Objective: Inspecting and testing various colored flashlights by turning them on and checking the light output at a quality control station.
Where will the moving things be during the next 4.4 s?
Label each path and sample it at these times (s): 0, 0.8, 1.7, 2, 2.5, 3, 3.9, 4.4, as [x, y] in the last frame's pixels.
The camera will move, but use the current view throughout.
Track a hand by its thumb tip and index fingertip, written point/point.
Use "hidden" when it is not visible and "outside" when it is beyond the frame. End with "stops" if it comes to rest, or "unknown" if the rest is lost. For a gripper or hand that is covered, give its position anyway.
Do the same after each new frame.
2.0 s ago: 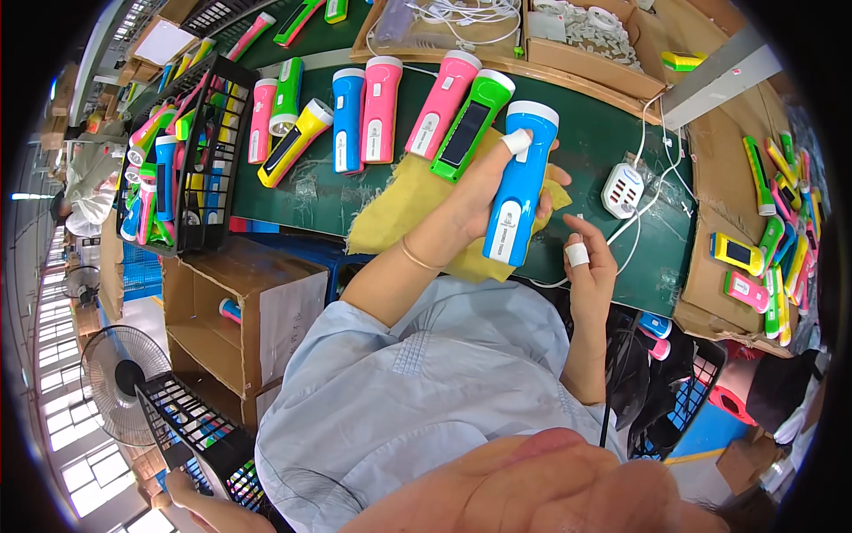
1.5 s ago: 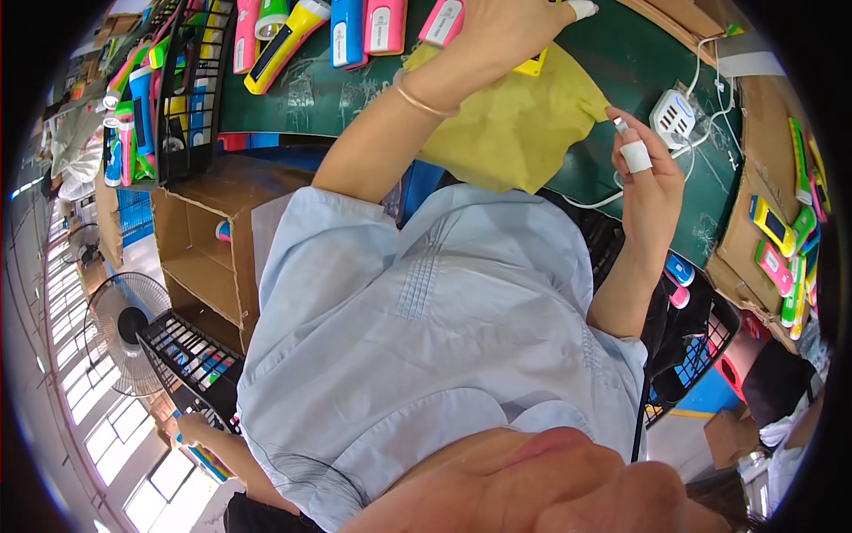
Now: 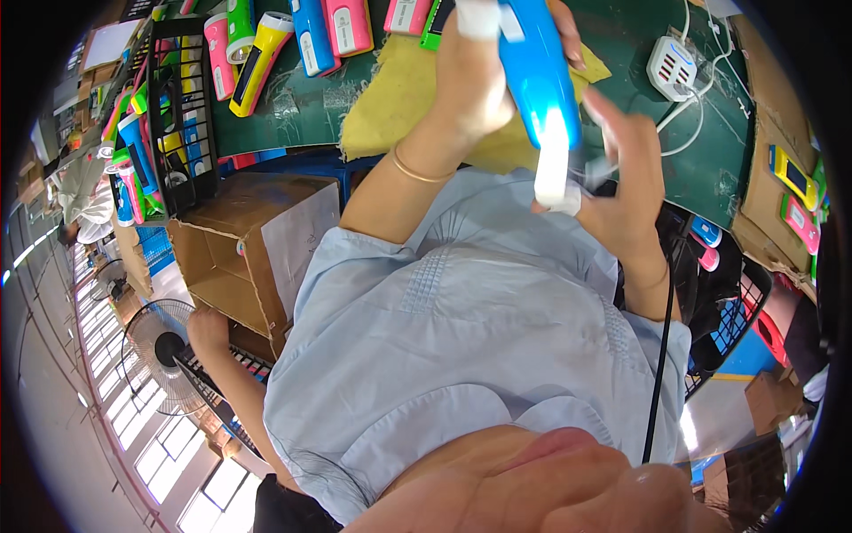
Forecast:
blue and yellow flashlight: [535, 64] [560, 107] [553, 82] [554, 78] hidden hidden hidden hidden
green and yellow flashlight: hidden hidden hidden hidden hidden hidden [671, 58] [531, 62]
white USB charging cable: [606, 167] [612, 173] [590, 177] [673, 121] [621, 170] [612, 172] [597, 170] [662, 119]
left hand: [512, 9]/[551, 24] [575, 160]/[564, 67] [585, 111]/[541, 34] [576, 107]/[543, 37] [109, 114]/[104, 128] outside [572, 111]/[571, 108] [553, 28]/[555, 19]
right hand: [540, 188]/[577, 108] [644, 146]/[629, 156] [582, 94]/[610, 121] [577, 98]/[594, 109] [653, 101]/[636, 97] [623, 89]/[603, 52] [597, 56]/[640, 43] [608, 129]/[604, 117]

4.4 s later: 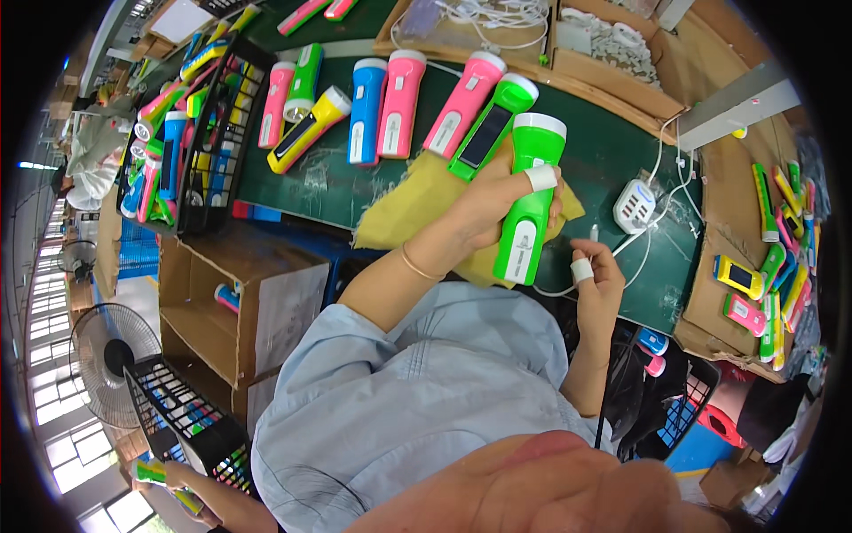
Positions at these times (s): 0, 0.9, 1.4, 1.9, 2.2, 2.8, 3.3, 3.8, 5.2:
green and yellow flashlight: [528, 200] [545, 166] [515, 188] [537, 264] [534, 277] [528, 218] [536, 205] [532, 199] [737, 256]
white USB charging cable: [619, 248] [583, 280] [606, 261] [612, 256] [620, 248] [572, 287] [553, 292] [614, 254] [617, 232]
left hand: [551, 176]/[554, 167] [547, 121]/[570, 133] [503, 117]/[556, 124] [538, 301]/[556, 228] [534, 302]/[547, 232] [555, 252]/[539, 172] [571, 242]/[544, 177] [531, 155]/[545, 150] [477, 72]/[451, 56]
right hand: [575, 257]/[573, 247] [592, 229]/[593, 216] [526, 299]/[528, 263] [510, 283]/[536, 243] [564, 253]/[560, 241] [578, 243]/[572, 246] [557, 220]/[568, 227] [548, 232]/[541, 210] [572, 164]/[572, 141]

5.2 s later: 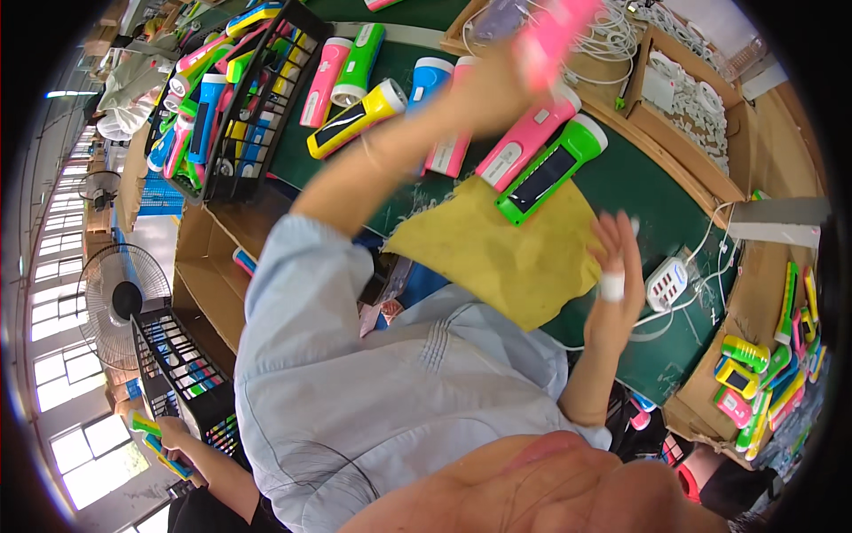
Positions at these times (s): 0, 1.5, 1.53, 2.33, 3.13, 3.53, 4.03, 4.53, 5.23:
pink and green flashlight: [552, 37] [576, 261] [575, 260] hidden [559, 277] [563, 351] [568, 306] [569, 300] [552, 262]
white USB charging cable: [642, 321] [630, 319] [630, 319] [581, 341] [615, 332] [628, 325] [581, 345] [578, 349] [593, 346]
left hand: [549, 100]/[524, 72] [609, 229]/[618, 226] [607, 226]/[618, 226] [623, 164]/[612, 159] [561, 183]/[604, 196] [563, 359]/[594, 318] [562, 331]/[581, 269] [576, 326]/[588, 252] [591, 250]/[585, 209]
right hand: [623, 244]/[628, 210] [583, 319]/[581, 301] [583, 319]/[582, 301] [610, 298]/[607, 288] [536, 355]/[536, 343] [536, 322]/[566, 290] [605, 335]/[597, 326] [599, 327]/[593, 323] [630, 325]/[629, 299]

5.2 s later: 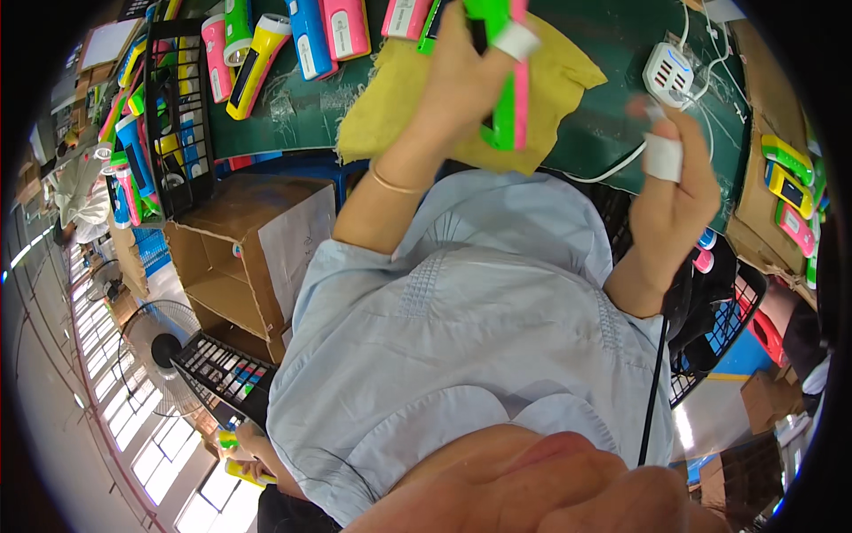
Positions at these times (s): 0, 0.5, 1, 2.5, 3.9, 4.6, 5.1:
pink and green flashlight: [506, 73] [538, 78] [736, 78] hidden hidden hidden hidden
pink and green flashlight: hidden hidden hidden [526, 50] [524, 57] [555, 85] [531, 87]
white USB charging cable: [615, 168] [654, 133] [638, 159] [658, 130] [665, 121] [666, 121] [626, 158]
left hand: [544, 41]/[515, 8] outside/[539, 5] outside outside/[555, 6] outside/[553, 6] [572, 47]/[583, 22] outside
right hand: [642, 110]/[624, 79] [542, 94]/[524, 64] [740, 105]/[720, 87] [617, 139]/[599, 122] [563, 154]/[559, 135] [565, 166]/[565, 138] [555, 222]/[558, 205]

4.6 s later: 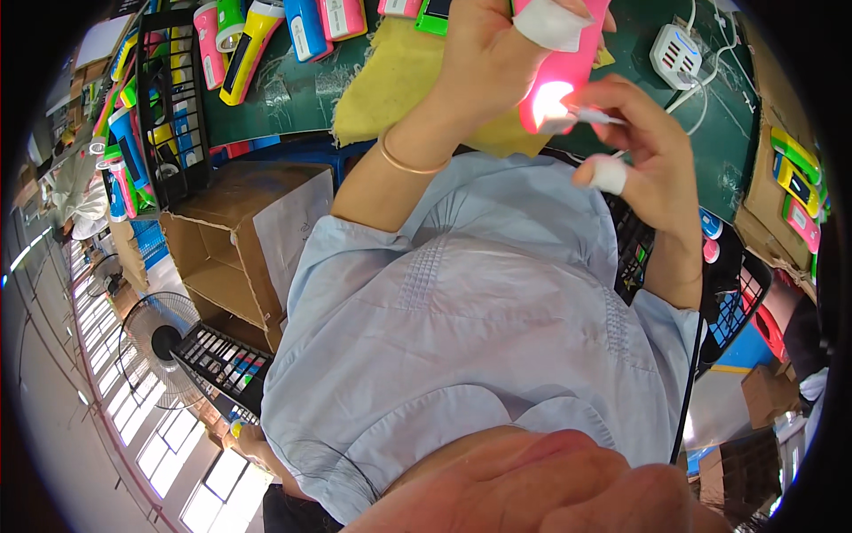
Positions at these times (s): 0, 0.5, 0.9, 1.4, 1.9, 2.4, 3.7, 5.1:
pink and green flashlight: [562, 60] [536, 62] [581, 172] [511, 78] [563, 112] [546, 78] [540, 78] hidden
white USB charging cable: [676, 104] [634, 142] [661, 122] [595, 162] [664, 119] [671, 114] [661, 125] [652, 131]
left hand: [580, 19]/outside outside [577, 194]/[603, 106] [516, 33]/[518, 1] [567, 160]/[552, 53] [583, 124]/[542, 42] [576, 141]/[577, 60] unknown
right hand: [573, 146]/[573, 117] [561, 205]/[565, 187] [550, 145]/[564, 94] [596, 116]/[587, 113] [598, 135]/[595, 131] [580, 122]/[591, 123] [564, 134]/[577, 89] unknown

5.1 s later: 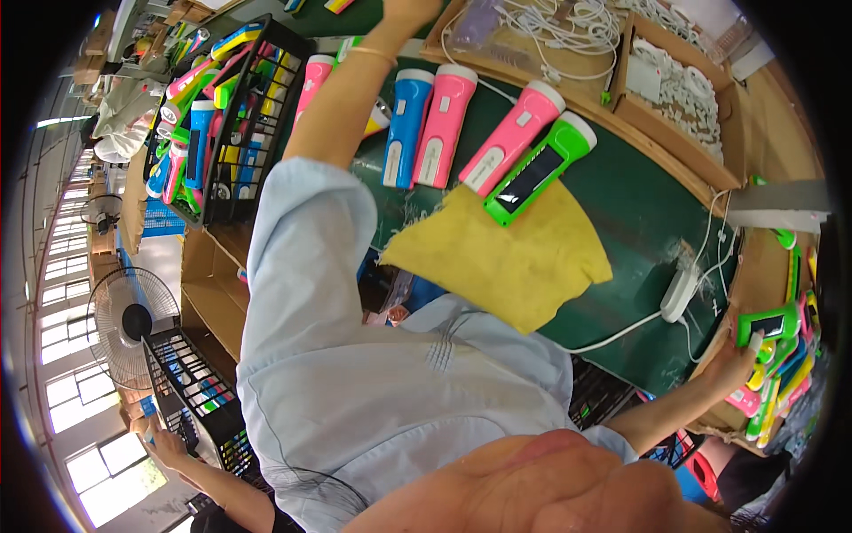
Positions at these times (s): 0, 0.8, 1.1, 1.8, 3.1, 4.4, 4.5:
pink and green flashlight: [768, 324] [771, 268] [771, 268] [771, 268] hidden hidden hidden
yellow and green flashlight: hidden [642, 281] [552, 295] [574, 248] [543, 273] [557, 301] [554, 297]
white USB charging cable: [619, 333] [619, 333] [619, 333] [642, 318] [616, 337] [568, 359] [565, 358]
left hand: outside [569, 327]/[583, 256] [568, 310]/[581, 261] [600, 224]/[601, 203] [538, 192]/[587, 202] [569, 326]/[573, 234] [572, 321]/[574, 236]
right hand: [756, 337]/[756, 322] [616, 270]/[631, 241] [545, 319]/[561, 292] [602, 319]/[607, 295] [523, 359]/[525, 346] [582, 337]/[581, 336] [578, 326]/[583, 324]

